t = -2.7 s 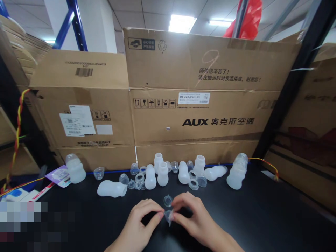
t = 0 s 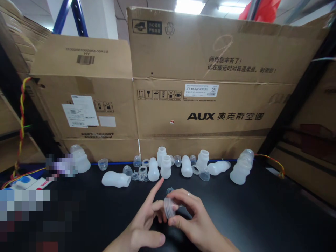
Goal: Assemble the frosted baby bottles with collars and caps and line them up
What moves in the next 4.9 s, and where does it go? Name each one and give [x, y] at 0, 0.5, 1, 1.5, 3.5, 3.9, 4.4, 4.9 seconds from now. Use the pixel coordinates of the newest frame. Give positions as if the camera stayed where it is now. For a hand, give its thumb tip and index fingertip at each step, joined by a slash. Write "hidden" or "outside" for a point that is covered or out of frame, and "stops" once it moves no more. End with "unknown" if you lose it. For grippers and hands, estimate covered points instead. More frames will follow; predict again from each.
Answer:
frosted baby bottle: [166, 167] [166, 167] [166, 167] [166, 167] hidden [157, 203] [160, 202] [161, 205]
clear bottle nipple: [174, 208] [176, 205] [177, 205] [178, 195] hidden hidden [180, 198] [180, 201]
translucent screw collar: [169, 208] [169, 208] [170, 209] [172, 196] hidden [169, 200] [172, 199] [172, 202]
left hand: [159, 246]/[160, 181] [153, 238]/[164, 187] [157, 240]/[164, 188] [158, 215]/[160, 177] unknown
right hand: [170, 226]/[167, 201] [165, 224]/[168, 200] [166, 228]/[167, 202] [170, 207]/[169, 191] unknown

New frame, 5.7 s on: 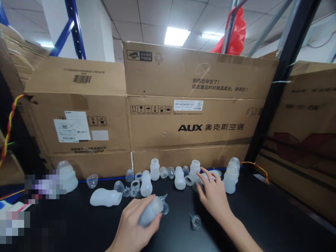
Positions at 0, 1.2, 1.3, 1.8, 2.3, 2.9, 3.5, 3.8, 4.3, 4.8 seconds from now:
frosted baby bottle: [149, 213] [153, 226] [156, 228] [188, 184] [214, 187] [219, 185] stops
clear bottle nipple: [163, 199] [173, 213] [174, 215] hidden hidden hidden hidden hidden hidden hidden
clear bottle nipple: [165, 209] [165, 209] [165, 209] [165, 209] [163, 206] [156, 212] [161, 216] [162, 218] [165, 227] [165, 234]
translucent screw collar: [158, 204] [165, 218] [167, 220] [203, 179] [218, 177] [222, 176] stops
translucent screw collar: [189, 181] [189, 181] [189, 181] [189, 181] [189, 181] [189, 181] [195, 190] [189, 201] [167, 220] [167, 225]
clear dome cap: [197, 187] [173, 213] [174, 216] [209, 176] [219, 173] [222, 171] stops
left hand: [156, 214]/[158, 199] [162, 231]/[163, 211] [164, 233]/[165, 213] [161, 221]/[163, 199] [161, 225]/[168, 208] [154, 211]/[160, 209] [161, 215]/[161, 211] [160, 216]/[162, 216] [164, 225]/[166, 216] [166, 229]/[168, 219]
right hand: [199, 183]/[196, 175] [175, 218]/[171, 212] [174, 216]/[176, 221] [210, 176]/[208, 171] [215, 172]/[218, 167] [198, 187]/[188, 176] [193, 189]/[190, 184] [188, 199]/[182, 190] [166, 227]/[164, 210] [172, 236]/[164, 213]

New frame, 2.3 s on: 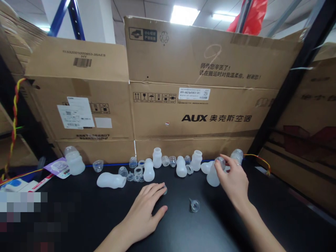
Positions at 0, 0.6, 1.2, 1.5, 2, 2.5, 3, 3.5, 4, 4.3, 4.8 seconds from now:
frosted baby bottle: [149, 170] [149, 170] [149, 170] [149, 170] [149, 170] [149, 170] [149, 170] [149, 170] [149, 170] [157, 186] [163, 190]
clear bottle nipple: [164, 190] [157, 194] [162, 198] [163, 200] [165, 207] [166, 213] [166, 209] [168, 214] [181, 183] [177, 186] [180, 182]
translucent screw collar: [190, 169] [190, 169] [196, 177] [189, 186] [168, 201] [168, 205] [162, 212] [162, 218] [174, 183] [174, 186] [177, 183]
left hand: [162, 206]/[169, 191] [156, 194]/[161, 192] [162, 197]/[162, 194] [161, 198]/[163, 198] [165, 206]/[167, 198] [167, 209]/[169, 201] [163, 210]/[166, 195] [168, 211]/[167, 210] [151, 189]/[153, 174] [157, 193]/[153, 189] [160, 201]/[159, 179]
right hand: [216, 161]/[219, 157] [198, 174]/[189, 164] [193, 176]/[190, 171] [188, 185]/[183, 177] [167, 207]/[165, 193] [172, 215]/[165, 195] [167, 233]/[161, 201] [162, 249]/[161, 217] [170, 190]/[172, 179] [169, 194]/[170, 180] [173, 190]/[173, 176]

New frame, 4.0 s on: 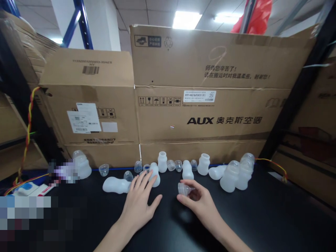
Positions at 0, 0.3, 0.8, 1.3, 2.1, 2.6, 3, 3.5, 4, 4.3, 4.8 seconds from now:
frosted baby bottle: [155, 174] [164, 191] [170, 197] [171, 196] [170, 196] [171, 201] [173, 198] [175, 198] [181, 210] [182, 179] [195, 204]
clear bottle nipple: [189, 189] [185, 192] [188, 188] [194, 188] [198, 192] [198, 192] [198, 191] hidden hidden hidden [192, 173]
translucent screw collar: [183, 189] [181, 193] [184, 189] [188, 190] [190, 194] [191, 195] [191, 194] [191, 189] [197, 201] [199, 181] [193, 183]
left hand: [158, 194]/[159, 178] [164, 199]/[160, 194] [167, 208]/[165, 184] [167, 201]/[167, 189] [164, 199]/[165, 185] [158, 186]/[175, 209] [167, 201]/[169, 192] [170, 211]/[171, 195] [173, 239]/[184, 239] [152, 187]/[151, 171] [151, 189]/[149, 183]
right hand: [178, 196]/[179, 185] [177, 200]/[178, 186] [181, 197]/[180, 181] [188, 199]/[185, 185] [189, 204]/[185, 187] [196, 206]/[190, 191] [188, 195]/[187, 190] [197, 183]/[188, 182] [191, 185]/[198, 205] [198, 178]/[197, 181] [195, 187]/[196, 172]

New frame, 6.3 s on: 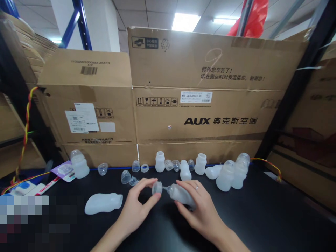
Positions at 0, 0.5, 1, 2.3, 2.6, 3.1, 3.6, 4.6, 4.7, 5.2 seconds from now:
frosted baby bottle: [182, 196] [180, 192] [163, 209] [154, 204] [157, 207] [152, 203] [151, 215] [153, 202] [156, 196] [199, 183]
clear bottle nipple: [167, 189] [185, 179] [164, 195] [163, 189] [169, 195] hidden hidden hidden hidden hidden
translucent screw collar: [173, 191] [184, 183] [163, 200] [160, 194] [164, 200] [161, 197] [161, 214] [163, 202] [164, 194] [203, 171]
clear dome cap: [176, 165] [176, 165] [176, 165] [164, 176] [169, 181] [165, 193] [167, 214] [172, 194] [173, 192] [205, 164]
translucent screw collar: [157, 189] [146, 182] stops
left hand: [158, 192]/[157, 182] [149, 190]/[152, 174] [168, 220]/[167, 198] [154, 214]/[157, 204] [154, 218]/[158, 209] [150, 213]/[155, 207] [143, 230]/[150, 215] [144, 203]/[158, 188] [149, 199]/[159, 185] [152, 200]/[157, 190]
right hand: [181, 201]/[176, 183] [182, 192]/[186, 173] [179, 181]/[175, 175] [167, 172]/[164, 180] [174, 178]/[169, 184] [165, 209]/[162, 196] [171, 225]/[161, 215] [159, 188]/[161, 211] [160, 187]/[163, 194] [198, 168]/[201, 155]

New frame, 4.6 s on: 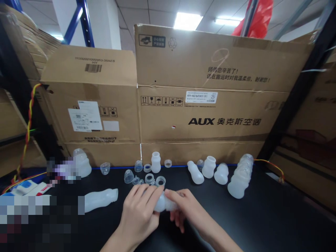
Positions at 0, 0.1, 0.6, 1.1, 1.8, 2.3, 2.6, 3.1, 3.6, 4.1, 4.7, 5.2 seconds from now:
frosted baby bottle: [159, 202] [161, 196] [205, 183] [216, 182] [219, 180] stops
clear bottle nipple: [194, 207] [194, 207] [194, 207] [194, 207] [194, 207] [194, 207] [194, 207] [194, 207] [183, 190] [178, 191] [175, 188] [175, 187]
translucent screw collar: [170, 202] [170, 194] [209, 171] [220, 171] [223, 171] stops
clear dome cap: [179, 194] [179, 192] [210, 164] [221, 166] [224, 166] stops
translucent screw collar: [161, 181] [161, 181] [161, 181] [161, 181] [161, 181] [161, 181] [161, 181] [166, 182] [167, 188] [177, 189] [175, 186] [176, 185]
frosted baby bottle: [195, 173] [195, 173] [195, 173] [195, 173] [181, 173] [174, 172] [172, 170] stops
left hand: [150, 203]/[164, 188] [155, 199]/[165, 185] [157, 200]/[162, 189] [156, 198]/[161, 194] [155, 196]/[160, 189] [152, 193]/[157, 186] [152, 192]/[157, 190] [158, 194]/[162, 181] [159, 198]/[164, 200] [166, 202]/[169, 201] [163, 196]/[162, 184] [163, 194]/[160, 191]
right hand: [165, 188]/[167, 211] [167, 187]/[168, 194] [203, 169]/[206, 155] [217, 167]/[223, 155] [183, 182]/[181, 171] [176, 183]/[175, 173] [183, 172]/[178, 175] [179, 181]/[179, 185] [183, 198]/[181, 194] [171, 197]/[168, 188] [169, 192]/[171, 188] [170, 191]/[170, 186]

